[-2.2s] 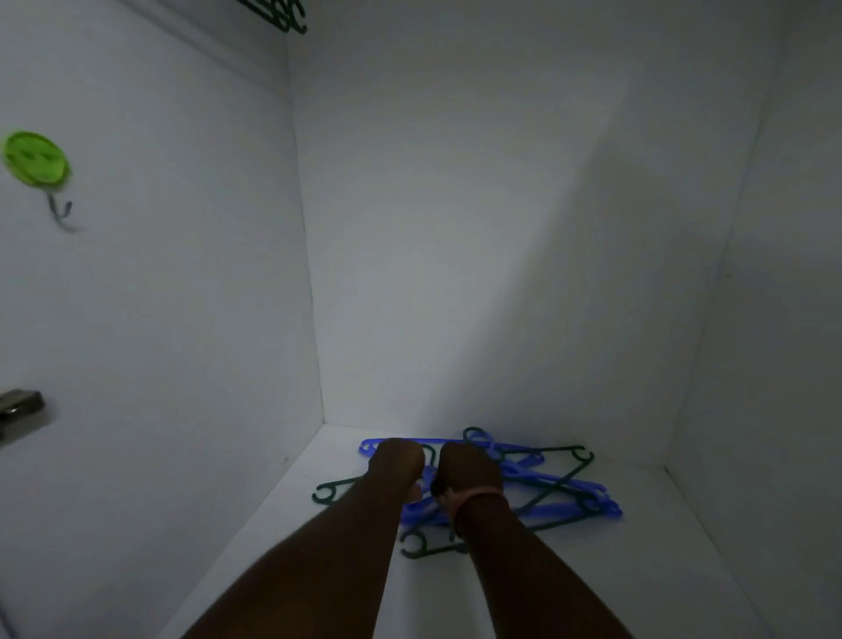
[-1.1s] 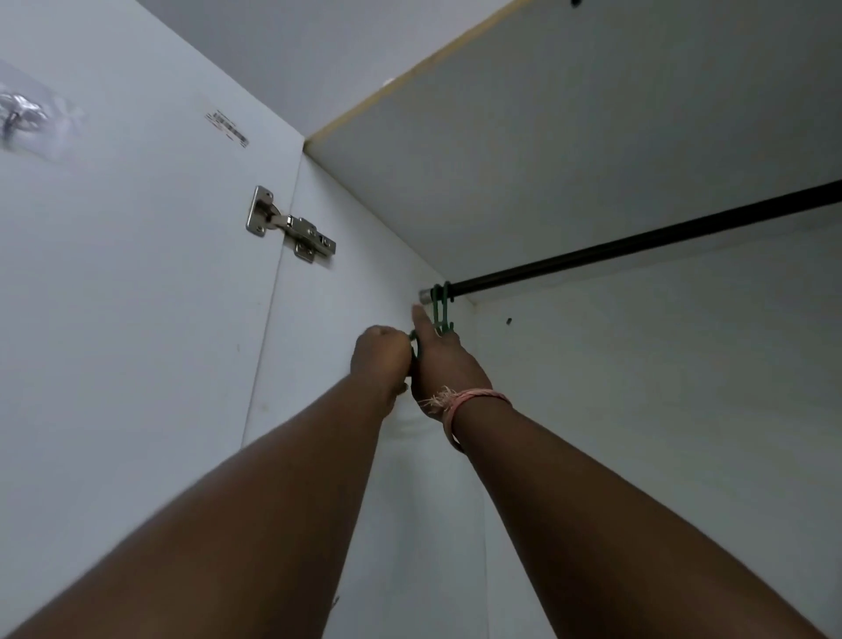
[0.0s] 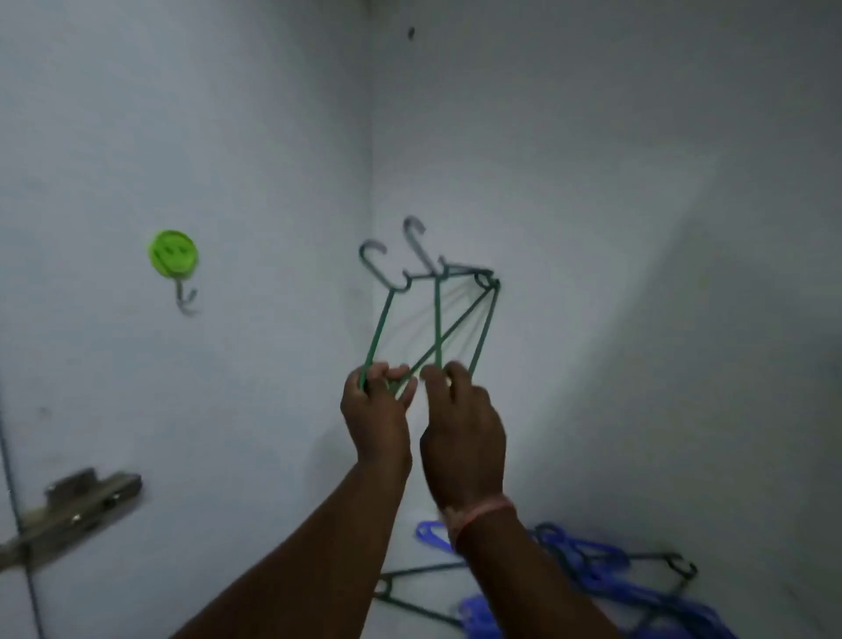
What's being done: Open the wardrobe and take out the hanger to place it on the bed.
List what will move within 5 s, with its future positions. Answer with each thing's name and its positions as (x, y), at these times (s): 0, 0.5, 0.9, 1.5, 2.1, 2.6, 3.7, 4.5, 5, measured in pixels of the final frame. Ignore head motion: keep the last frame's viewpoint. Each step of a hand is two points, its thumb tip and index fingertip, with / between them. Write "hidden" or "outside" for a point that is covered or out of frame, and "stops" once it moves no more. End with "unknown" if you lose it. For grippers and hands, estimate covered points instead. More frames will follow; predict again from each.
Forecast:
bunch of green and blue hangers: (572, 586) (572, 586) (572, 586) (544, 584) (530, 569) (526, 550) outside outside outside
green plastic hanger: (401, 316) (506, 588) (511, 594) hidden hidden hidden hidden hidden hidden
green plastic hanger: (458, 316) (564, 597) (573, 603) hidden hidden hidden hidden hidden hidden
left hand: (378, 374)/(387, 369) (470, 637)/(484, 638) (458, 632)/outside (478, 538)/(433, 546) (517, 580)/(496, 602) (528, 590)/(526, 595) outside outside outside
right hand: (450, 409)/(430, 370) outside outside (565, 601)/(547, 623) (546, 575)/(556, 621) (551, 583)/(564, 616) outside outside outside

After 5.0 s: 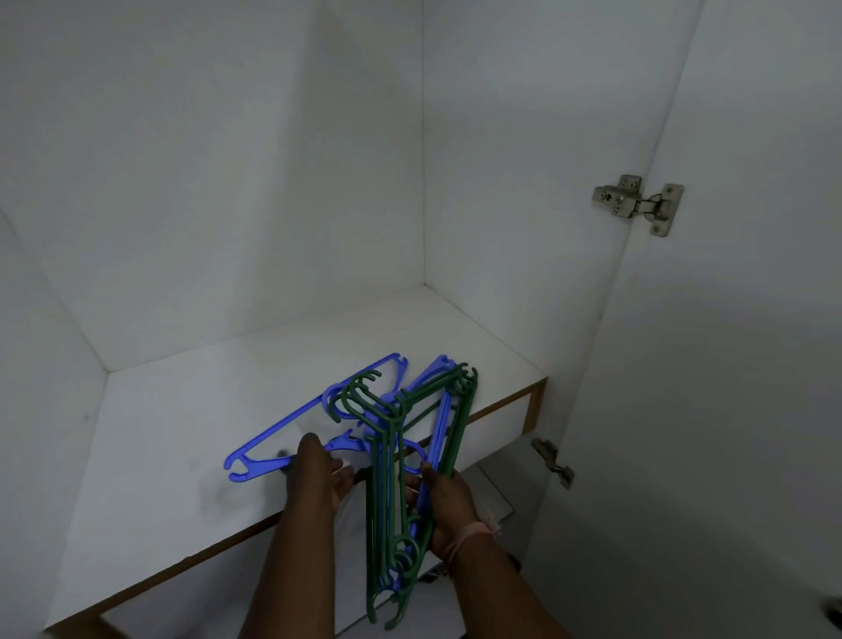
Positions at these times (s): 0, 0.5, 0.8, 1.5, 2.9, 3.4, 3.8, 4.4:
bunch of green and blue hangers: (388, 448) (436, 465) (446, 479) outside hidden hidden hidden hidden
left hand: (321, 437)/(333, 446) (378, 450)/(387, 440) (378, 461)/(386, 444) outside unknown
right hand: (421, 465)/(415, 466) (481, 494)/(469, 504) (494, 518)/(482, 525) outside unknown

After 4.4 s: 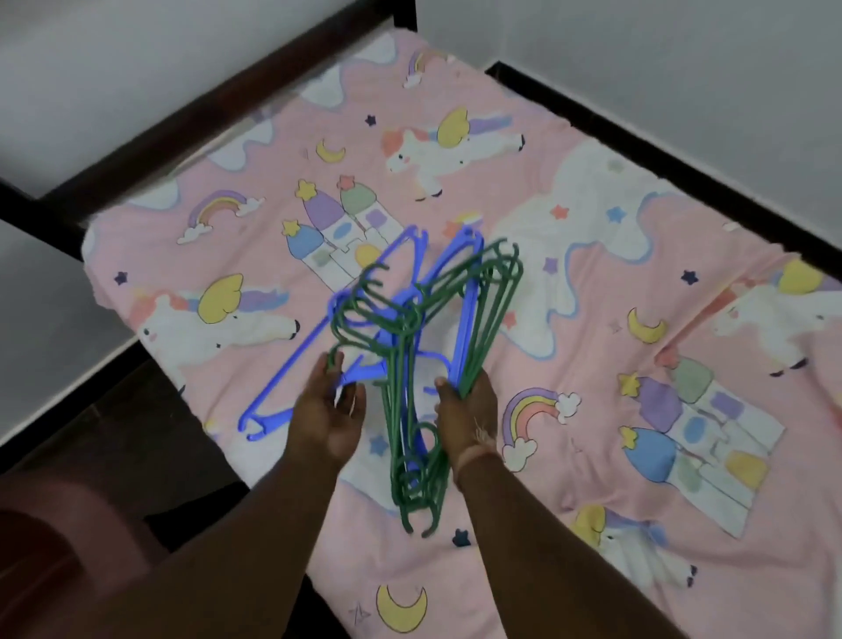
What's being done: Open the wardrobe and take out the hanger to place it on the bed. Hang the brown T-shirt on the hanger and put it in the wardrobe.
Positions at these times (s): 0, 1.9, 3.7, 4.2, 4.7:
left hand: (343, 374)/(335, 356) outside/(699, 622) unknown
right hand: (435, 377)/(448, 369) outside unknown

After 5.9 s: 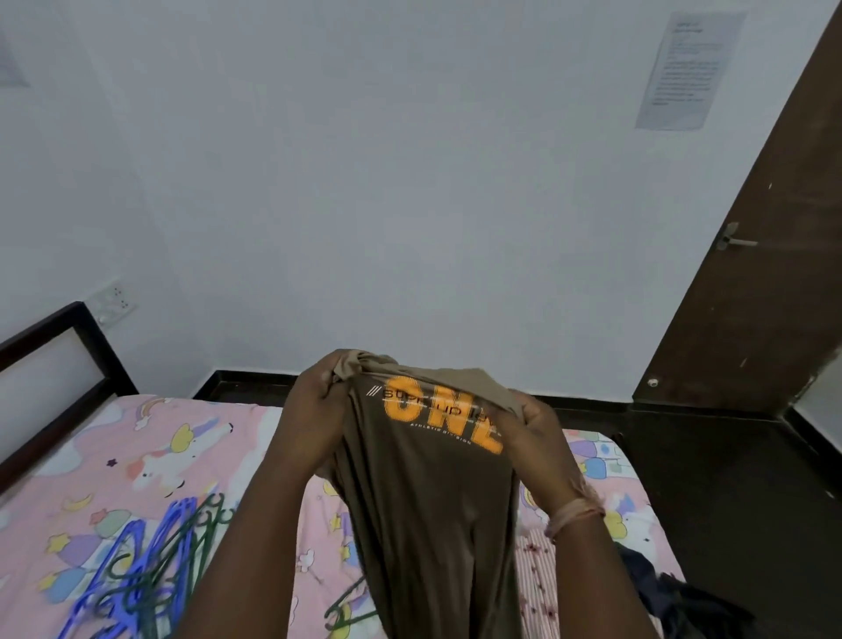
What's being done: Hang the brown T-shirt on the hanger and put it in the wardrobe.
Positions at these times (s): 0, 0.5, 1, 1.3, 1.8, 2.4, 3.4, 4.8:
green plastic hanger: (347, 603) (347, 603) (347, 603) (347, 603) (347, 603) (347, 603) (347, 603) (390, 557)
brown T-shirt with orange print: (432, 487) (431, 505) (430, 527) (463, 518) (436, 548) (461, 582) (435, 535) outside
left hand: (347, 377)/(386, 361) (359, 365)/(378, 371) (433, 453)/(416, 389) (443, 464)/(435, 476) (411, 462)/(391, 510) (368, 554)/(359, 569) (340, 432)/(336, 458) (345, 630)/outside
right hand: (481, 396)/(478, 403) (452, 519)/(455, 488) (476, 398)/(505, 416) (485, 426)/(506, 426) (499, 482)/(536, 485) (494, 476)/(501, 498) (531, 459)/(536, 457) (415, 571)/(420, 567)

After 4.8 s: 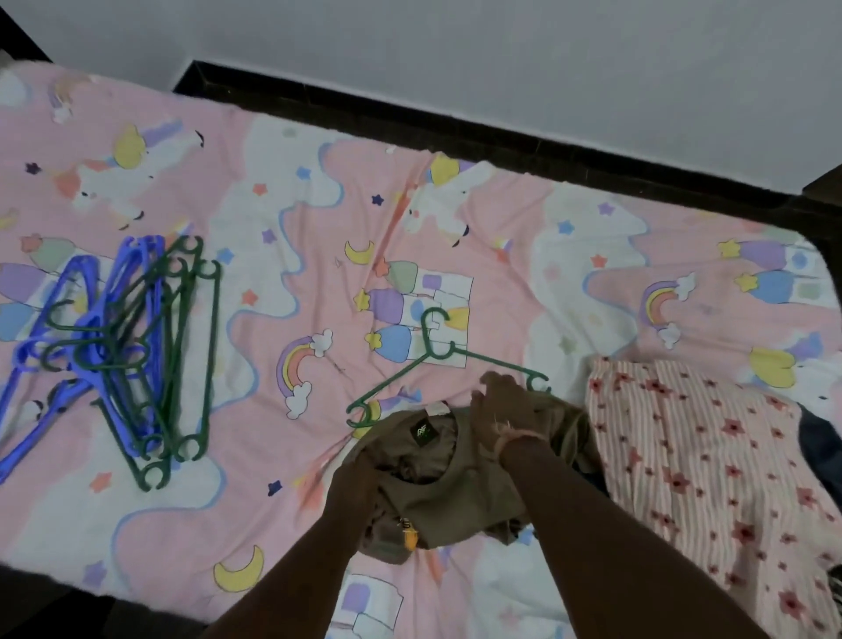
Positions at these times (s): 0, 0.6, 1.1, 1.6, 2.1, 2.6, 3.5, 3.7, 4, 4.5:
green plastic hanger: (445, 372) (427, 347) hidden hidden hidden hidden hidden hidden hidden hidden
brown T-shirt with orange print: (447, 481) (440, 471) (445, 505) (405, 528) hidden hidden (615, 413) (562, 479) hidden hidden
left hand: (373, 445)/(384, 460) (362, 412)/(398, 415) (328, 261)/(353, 291) unknown
right hand: (477, 391)/(483, 383) (441, 355)/(445, 361) (618, 304)/(569, 332) unknown

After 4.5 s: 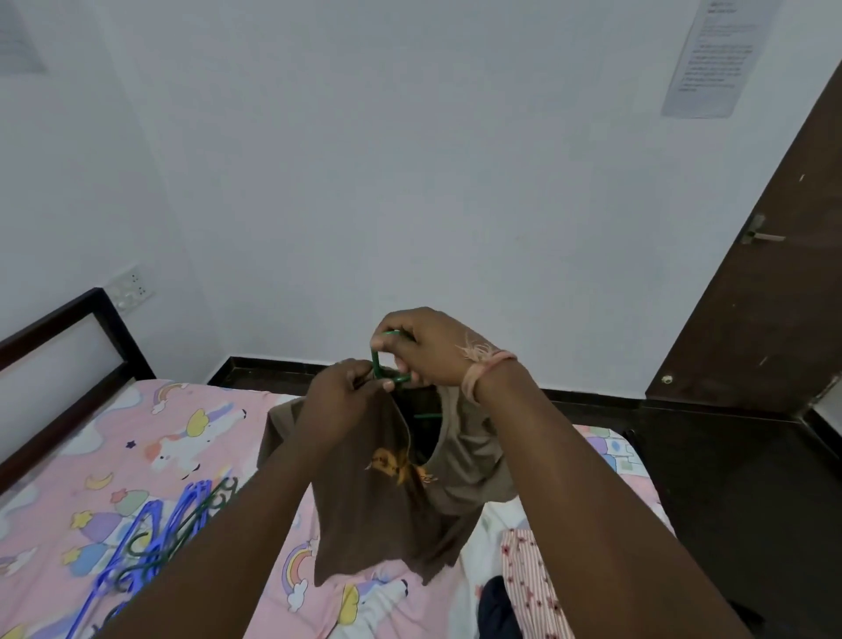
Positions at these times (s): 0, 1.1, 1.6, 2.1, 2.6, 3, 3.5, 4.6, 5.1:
green plastic hanger: (395, 389) (436, 366) (433, 348) (412, 331) (400, 304) (381, 292) (381, 260) (434, 284) (418, 240)
brown T-shirt with orange print: (392, 487) (438, 458) (419, 452) (430, 431) (395, 423) (394, 415) (426, 392) (450, 410) (426, 387)
left hand: (388, 382)/(381, 389) (391, 374)/(386, 384) (397, 332)/(367, 351) (364, 337)/(370, 330) (356, 298)/(353, 304) (359, 294)/(324, 309) (359, 256)/(359, 274) (380, 288)/(379, 306) (358, 232)/(362, 253)
right hand: (377, 340)/(373, 347) (415, 295)/(415, 309) (472, 349)/(473, 326) (476, 318)/(473, 302) (479, 350)/(503, 339) (556, 322)/(551, 329) (472, 215)/(453, 185) (410, 199)/(396, 214) (527, 279)/(535, 274)

